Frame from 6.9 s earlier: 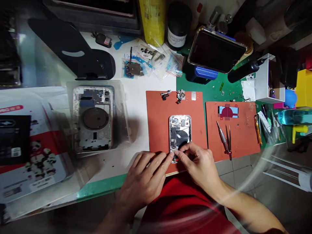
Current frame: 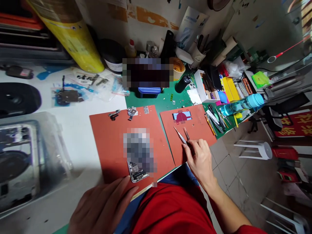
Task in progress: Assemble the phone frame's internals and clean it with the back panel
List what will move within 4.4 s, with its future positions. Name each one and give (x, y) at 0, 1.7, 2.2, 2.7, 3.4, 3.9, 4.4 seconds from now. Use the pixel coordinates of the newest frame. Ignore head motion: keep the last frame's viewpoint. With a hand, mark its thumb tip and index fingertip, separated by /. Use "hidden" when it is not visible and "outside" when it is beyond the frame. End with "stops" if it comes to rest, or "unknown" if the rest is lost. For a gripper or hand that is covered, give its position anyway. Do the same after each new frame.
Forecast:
gold precision screwdriver: (210, 124) (229, 136) (211, 149) (182, 158) (169, 161) (180, 150) (177, 150)
right hand: (187, 144)/(187, 144) (226, 133)/(226, 135) (207, 147)/(216, 140) (182, 157)/(188, 150) (172, 161)/(179, 151) (182, 150)/(190, 143) (180, 150)/(188, 143)

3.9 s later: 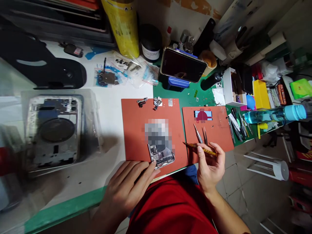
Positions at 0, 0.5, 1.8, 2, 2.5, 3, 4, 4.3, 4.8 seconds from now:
gold precision screwdriver: (201, 149) (199, 149) (178, 168) stops
right hand: (200, 149)/(209, 144) (198, 149)/(208, 144) (178, 170)/(186, 159) (178, 170)/(185, 159) (177, 169)/(184, 158) (176, 170)/(183, 158) (177, 167)/(183, 155) stops

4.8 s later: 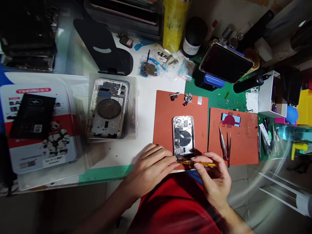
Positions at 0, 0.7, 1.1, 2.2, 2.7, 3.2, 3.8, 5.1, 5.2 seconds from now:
gold precision screwdriver: (199, 164) (206, 171) (205, 171) (194, 167) (190, 167) (185, 162) stops
left hand: (175, 163)/(178, 162) (168, 174)/(177, 165) (168, 170)/(178, 161) (170, 166)/(177, 160) stops
right hand: (196, 164)/(204, 155) (201, 175)/(217, 170) (201, 174)/(218, 168) (192, 173)/(194, 167) (193, 175)/(188, 166) (190, 176)/(183, 167) (189, 175)/(184, 169) (192, 172)/(182, 161) (191, 171)/(182, 160)

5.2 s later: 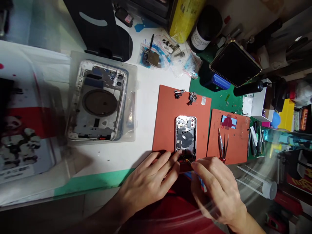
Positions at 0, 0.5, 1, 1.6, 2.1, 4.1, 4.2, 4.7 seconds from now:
open phone frame with exposed internals: (186, 137) (186, 138) (186, 138) (186, 138) (186, 138) (189, 142) stops
gold precision screwdriver: (192, 164) (188, 164) (189, 163) (187, 163) (188, 164) (257, 153) stops
left hand: (173, 170)/(178, 165) (172, 169)/(180, 161) (172, 169)/(180, 161) (172, 168)/(180, 161) (173, 169)/(182, 162) (166, 176)/(176, 155) (169, 172)/(175, 150) (171, 171)/(170, 148)
right hand: (197, 175)/(190, 165) (195, 173)/(188, 165) (194, 170)/(187, 165) (195, 175)/(185, 169) (196, 175)/(185, 170) (212, 149)/(206, 141) (204, 144)/(200, 136) (199, 139)/(193, 134)

